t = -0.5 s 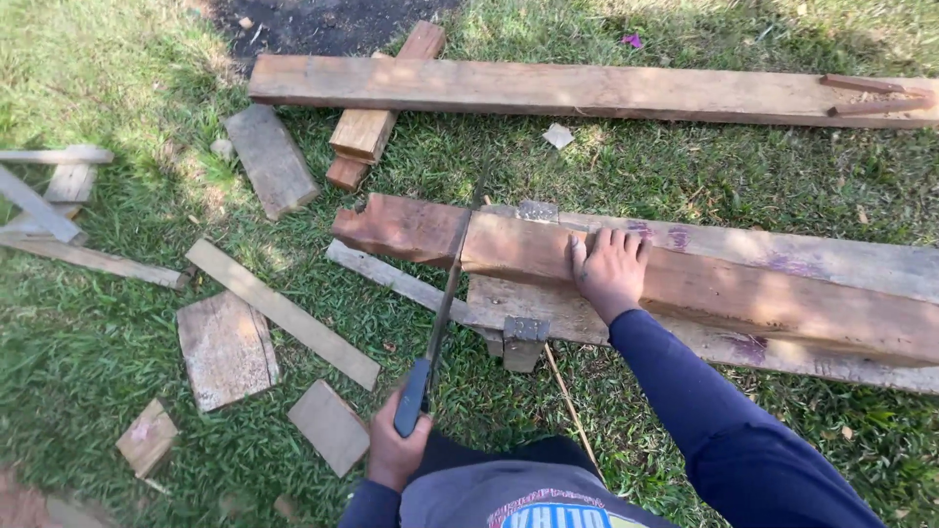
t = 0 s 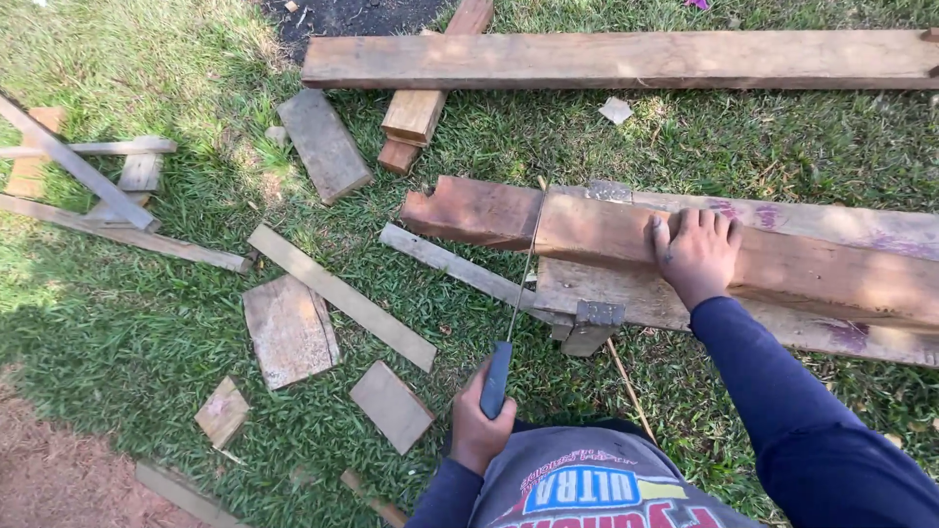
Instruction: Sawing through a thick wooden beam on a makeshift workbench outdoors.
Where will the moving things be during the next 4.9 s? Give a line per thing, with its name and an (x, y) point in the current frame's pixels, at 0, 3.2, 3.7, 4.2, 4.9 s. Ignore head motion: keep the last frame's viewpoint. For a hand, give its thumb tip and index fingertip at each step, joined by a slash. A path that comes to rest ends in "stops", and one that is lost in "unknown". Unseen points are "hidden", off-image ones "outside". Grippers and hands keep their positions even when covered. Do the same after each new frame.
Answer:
hand saw with blue-grey handle: (515, 315) hidden hidden (438, 297) (497, 284)
thick reddish wooden beam with notched end: (697, 249) (713, 242) (678, 241) (637, 227) (682, 222)
right hand: (657, 222)/(686, 220) (683, 259)/(736, 220) (689, 279)/(729, 210) (673, 267)/(702, 186) (551, 254)/(567, 165)

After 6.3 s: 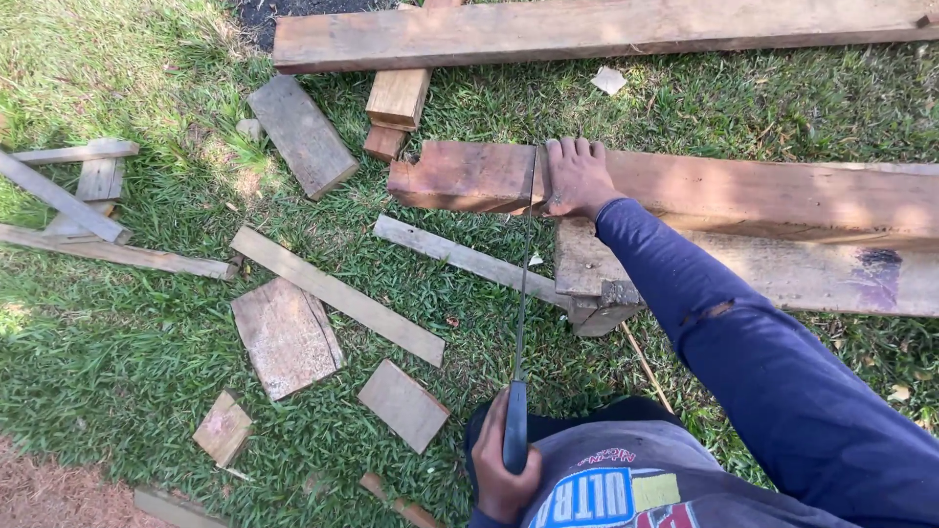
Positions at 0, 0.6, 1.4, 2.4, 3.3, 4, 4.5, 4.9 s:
hand saw with blue-grey handle: (522, 323) (537, 192) (535, 224) (525, 325) (531, 285) (526, 298) (529, 210) (521, 310)
left hand: (525, 445)/(504, 389) (538, 296)/(518, 257) (539, 315)/(521, 274) (531, 430)/(507, 380) (536, 379)/(518, 336) (524, 399)/(504, 353) (531, 310)/(513, 272) (516, 409)/(498, 368)
right hand: (543, 213)/(556, 148) (550, 206)/(560, 142) (559, 214)/(561, 145) (560, 210)/(555, 151) (562, 221)/(562, 160) (560, 221)/(562, 159) (552, 223)/(560, 159) (560, 218)/(565, 159)

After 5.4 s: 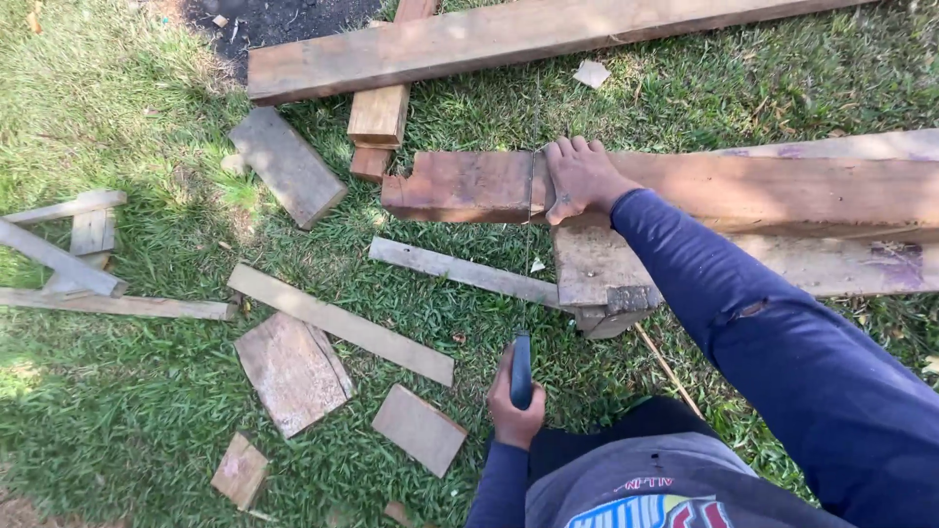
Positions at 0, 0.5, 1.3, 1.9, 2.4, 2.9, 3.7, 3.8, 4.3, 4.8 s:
hand saw with blue-grey handle: (527, 279) (535, 260) (530, 265) (524, 269) (522, 278) (525, 265) (530, 266) (529, 295) (534, 205) (539, 323)
thick reddish wooden beam with notched end: (682, 191) (700, 173) (695, 186) (682, 191) (682, 192) (687, 188) (694, 186) (693, 190) (705, 193) (703, 186)
left hand: (532, 377)/(510, 339) (545, 353)/(521, 317) (543, 362)/(520, 326) (530, 359)/(508, 323) (530, 362)/(510, 323) (537, 357)/(513, 319) (537, 368)/(515, 326) (536, 403)/(512, 357) (532, 292)/(513, 258) (545, 424)/(520, 380)
right hand: (556, 220)/(556, 154) (563, 218)/(554, 158) (561, 215)/(557, 150) (591, 231)/(590, 140) (637, 223)/(604, 150) (626, 210)/(594, 146) (568, 218)/(575, 136) (571, 220)/(574, 137) (580, 221)/(575, 144) (586, 215)/(569, 146)

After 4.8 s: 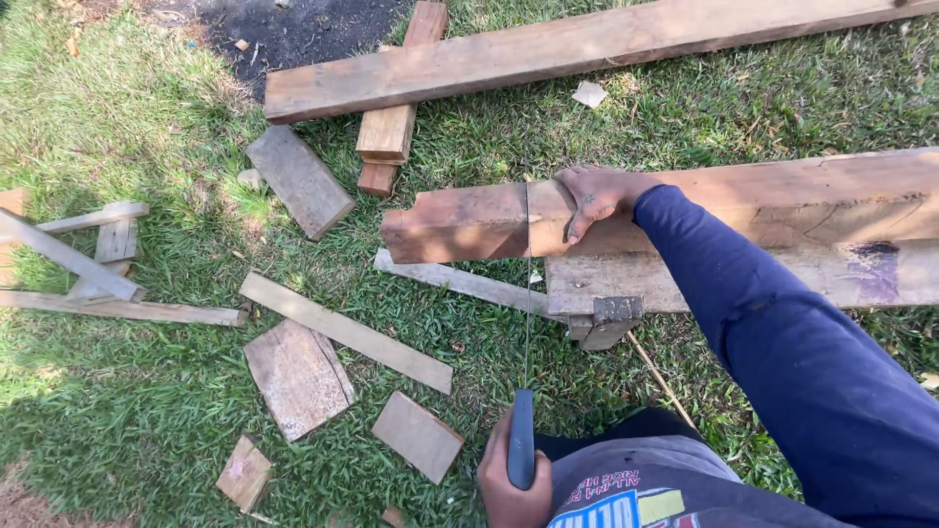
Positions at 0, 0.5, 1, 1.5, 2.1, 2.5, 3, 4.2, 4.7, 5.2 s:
hand saw with blue-grey handle: (527, 340) (520, 270) (524, 201) (519, 236) (530, 222) (527, 223) (524, 287) (527, 197) (522, 291) (523, 225)
left hand: (532, 440)/(507, 395) (527, 372)/(508, 335) (528, 290)/(509, 260) (529, 313)/(508, 279) (544, 305)/(520, 274) (539, 314)/(516, 283) (530, 389)/(508, 350) (535, 283)/(514, 254) (523, 395)/(503, 359) (529, 316)/(510, 287)
right hand: (575, 237)/(559, 171) (573, 223)/(559, 162) (573, 227)/(559, 170) (574, 225)/(553, 169) (573, 245)/(577, 173) (581, 231)/(575, 177) (572, 242)/(577, 182) (563, 232)/(562, 158) (563, 235)/(561, 165) (558, 224)/(561, 155)

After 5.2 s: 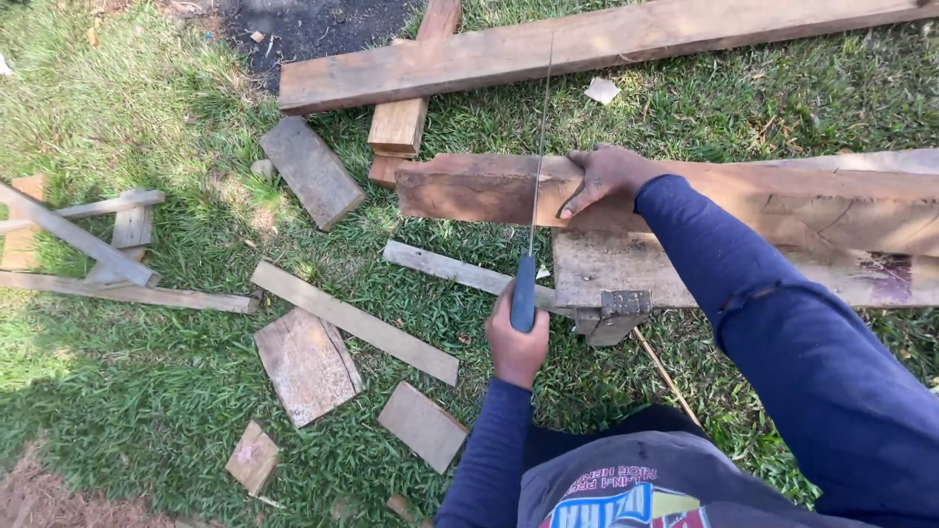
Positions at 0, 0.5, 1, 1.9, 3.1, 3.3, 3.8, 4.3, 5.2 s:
hand saw with blue-grey handle: (533, 217) (539, 224) (528, 323) (541, 243) (537, 344) (541, 232) (528, 332) (539, 250) (534, 322)
thick reddish wooden beam with notched end: (697, 199) (707, 191) (703, 192) (710, 193) (709, 190) (712, 196) (708, 189) stops
left hand: (538, 308)/(519, 280) (548, 308)/(526, 274) (529, 437)/(508, 393) (545, 343)/(528, 308) (551, 460)/(540, 458) (555, 330)/(543, 338) (539, 439)/(527, 443) (554, 350)/(538, 362) (544, 427)/(532, 433)
right hand: (568, 217)/(573, 147) (576, 220)/(572, 151) (572, 223)/(572, 150) (582, 225)/(575, 168) (584, 217)/(579, 159) (583, 225)/(577, 164) (577, 212)/(578, 148) (578, 207)/(581, 159) (583, 213)/(582, 158)

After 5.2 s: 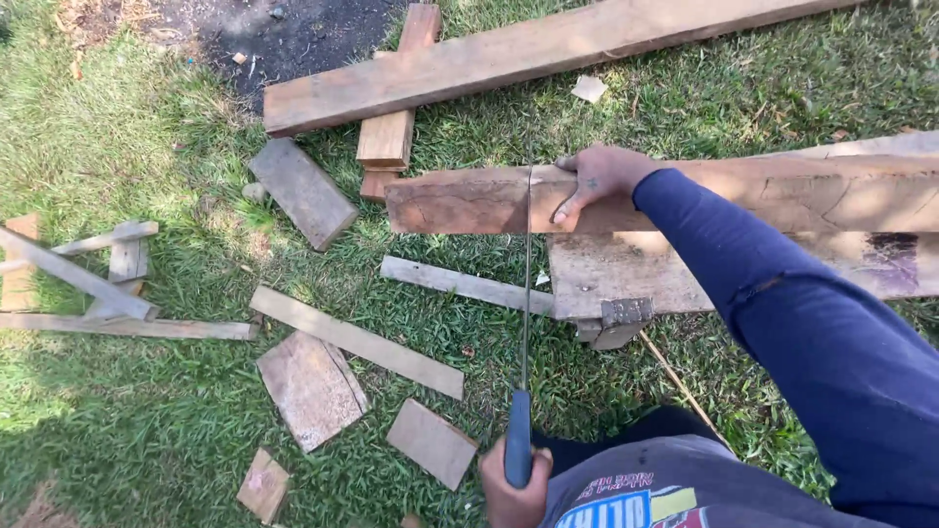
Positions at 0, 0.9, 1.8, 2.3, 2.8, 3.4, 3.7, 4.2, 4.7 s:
hand saw with blue-grey handle: (525, 340) (527, 232) (530, 272) (525, 233) (523, 270) (523, 304) (526, 194) (523, 246) (523, 333)
thick reddish wooden beam with notched end: (693, 195) (695, 191) (695, 195) (698, 206) (696, 194) (695, 191) (696, 176) (700, 197) (699, 186)
left hand: (542, 446)/(531, 453) (546, 324)/(536, 328) (552, 373)/(544, 378) (542, 310)/(530, 313) (541, 367)/(531, 372) (546, 402)/(537, 399) (544, 300)/(533, 306) (545, 327)/(533, 336) (537, 436)/(524, 442)
right hand: (566, 228)/(562, 172) (567, 223)/(562, 167) (564, 224)/(563, 176) (566, 221)/(564, 168) (565, 227)/(556, 156) (563, 225)/(558, 151) stops

